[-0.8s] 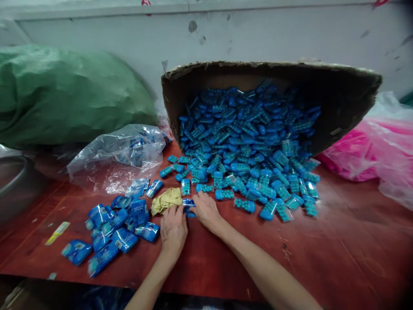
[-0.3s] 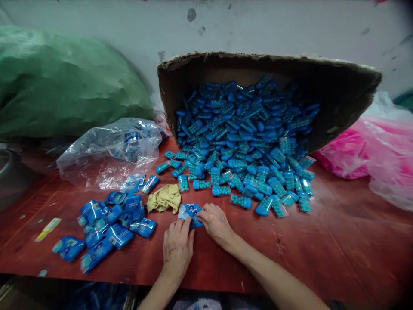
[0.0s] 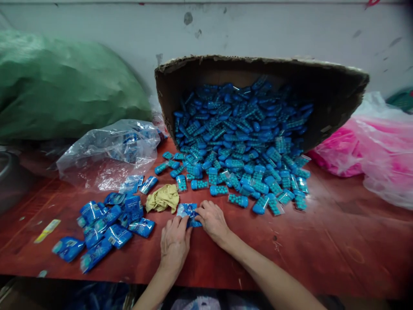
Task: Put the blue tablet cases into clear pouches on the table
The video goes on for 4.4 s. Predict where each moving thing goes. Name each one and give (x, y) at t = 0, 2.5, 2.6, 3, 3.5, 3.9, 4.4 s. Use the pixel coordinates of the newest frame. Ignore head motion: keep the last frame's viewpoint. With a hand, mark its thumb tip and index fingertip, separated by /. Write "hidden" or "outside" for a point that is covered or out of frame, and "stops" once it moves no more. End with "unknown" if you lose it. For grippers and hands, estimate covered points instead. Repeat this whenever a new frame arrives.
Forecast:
blue printed pouch: (188, 211) hidden hidden hidden hidden (185, 210) (186, 222)
blue tablet case: (161, 168) (161, 168) (160, 168) (172, 174) (192, 168) (185, 178) (185, 178)
right hand: (196, 218)/(196, 215) (162, 173)/(166, 169) (157, 171)/(161, 165) (168, 177)/(171, 171) (193, 192)/(190, 185) (209, 199)/(204, 189) (217, 215)/(215, 210)

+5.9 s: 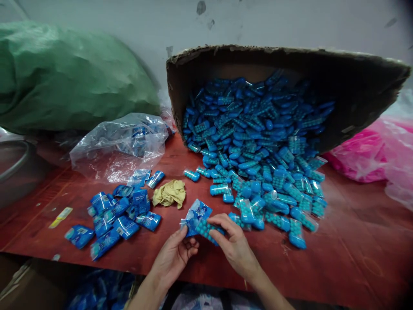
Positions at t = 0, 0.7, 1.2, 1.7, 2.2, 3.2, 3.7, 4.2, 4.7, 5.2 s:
blue printed pouch: (190, 226) (187, 230) (187, 230) (189, 227) (191, 227) (194, 230) (192, 228) (191, 218) (191, 218) (196, 218)
blue tablet case: (210, 231) (206, 235) (209, 237) (208, 238) (209, 241) (210, 252) (208, 238) (208, 239) (206, 234) (207, 231)
left hand: (189, 228)/(190, 231) (187, 227)/(190, 230) (188, 226)/(190, 225) (192, 227)/(191, 224) (198, 230)/(197, 227) (204, 238)/(205, 232) (201, 233)/(205, 227) (197, 228)/(198, 229) (198, 228)/(202, 233) (196, 219)/(200, 222)
right hand: (211, 231)/(205, 224) (210, 233)/(202, 227) (210, 233)/(204, 229) (209, 235)/(206, 229) (208, 236)/(208, 234) (209, 220)/(207, 226) (202, 246)/(198, 235) (205, 240)/(205, 237) (205, 232)/(205, 232) (205, 231)/(206, 229)

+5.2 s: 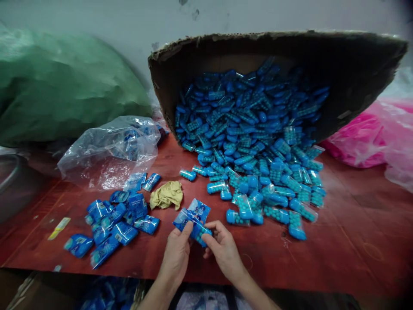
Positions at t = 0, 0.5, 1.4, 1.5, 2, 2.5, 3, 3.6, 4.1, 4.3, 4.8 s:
blue printed pouch: (186, 222) (191, 227) (194, 236) (195, 235) (186, 232) (107, 267) stops
blue tablet case: (201, 233) (200, 231) (198, 241) (198, 240) (188, 233) (107, 267) stops
blue printed pouch: hidden hidden hidden hidden hidden (193, 219) (195, 220) (194, 220) (194, 213) (189, 222) (192, 230)
left hand: (192, 221)/(196, 223) (195, 224)/(199, 225) (197, 238)/(204, 231) (198, 236)/(203, 231) (181, 227)/(189, 227) (182, 230)/(184, 226) (160, 234)/(162, 226) (181, 230)/(182, 226) (185, 219)/(180, 214) (194, 227)/(195, 229) (197, 231)/(197, 238)
right hand: (202, 231)/(204, 229) (207, 230)/(205, 224) (202, 248)/(199, 223) (203, 245)/(199, 223) (200, 240)/(199, 224) (201, 221)/(202, 220) (201, 225)/(203, 224) (200, 223)/(202, 220) (201, 216)/(199, 216) (199, 226)/(195, 219) (198, 229)/(202, 235)

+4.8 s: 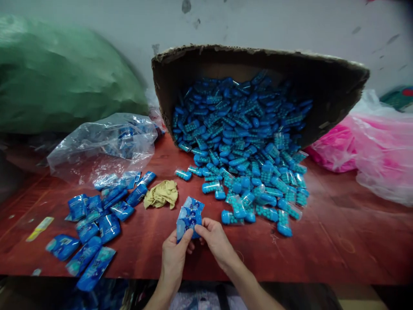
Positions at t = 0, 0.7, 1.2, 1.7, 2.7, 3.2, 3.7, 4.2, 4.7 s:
blue printed pouch: (188, 227) (192, 230) (195, 233) (196, 231) (192, 233) (192, 232) (192, 230) (190, 228) (188, 225)
blue tablet case: (232, 218) (232, 218) (232, 218) (231, 217) (230, 207) (230, 207) (221, 197) (214, 223) (212, 223)
right hand: (194, 226)/(198, 232) (200, 225)/(201, 236) (201, 229)/(202, 234) (222, 223)/(223, 232) (204, 235)/(198, 220) (213, 222)/(209, 209) (221, 208)/(216, 193) (220, 225)/(217, 210) (218, 229)/(218, 214)

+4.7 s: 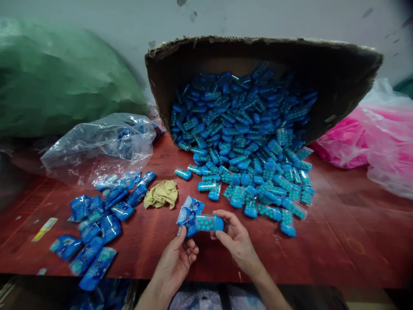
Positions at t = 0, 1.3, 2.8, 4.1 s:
blue printed pouch: (188, 226) (186, 226) (194, 230) (192, 233)
blue tablet case: (210, 224) (206, 230) (197, 239) (197, 235)
left hand: (188, 230)/(188, 235) (184, 224)/(186, 230) (193, 230)/(199, 226) (195, 229)/(199, 227)
right hand: (217, 231)/(217, 215) (212, 243)/(214, 225) (198, 256)/(200, 220) (203, 243)/(206, 218)

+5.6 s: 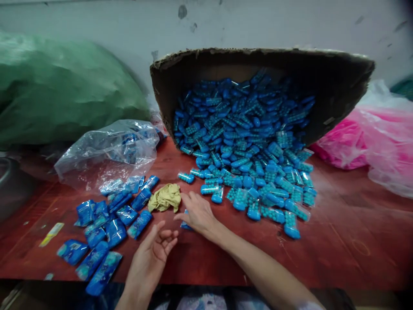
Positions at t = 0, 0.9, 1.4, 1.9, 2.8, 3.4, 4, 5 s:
blue printed pouch: (187, 222) (192, 219) (194, 234) (194, 229) (199, 238) (198, 240) (195, 239) (194, 242)
blue tablet case: hidden hidden hidden hidden (238, 199) (228, 209) (218, 243) hidden
left hand: (157, 227)/(162, 222) (180, 225)/(175, 221) (195, 229)/(195, 234) (199, 225)/(200, 233) (198, 237)/(197, 246) (194, 241)/(196, 246) (195, 239)/(197, 246) (195, 237)/(198, 237)
right hand: (178, 214)/(181, 199) (198, 217)/(198, 220) (196, 228)/(196, 233) (198, 224)/(198, 233) (230, 207)/(234, 203) (230, 216)/(230, 206) (219, 250)/(213, 236) unknown

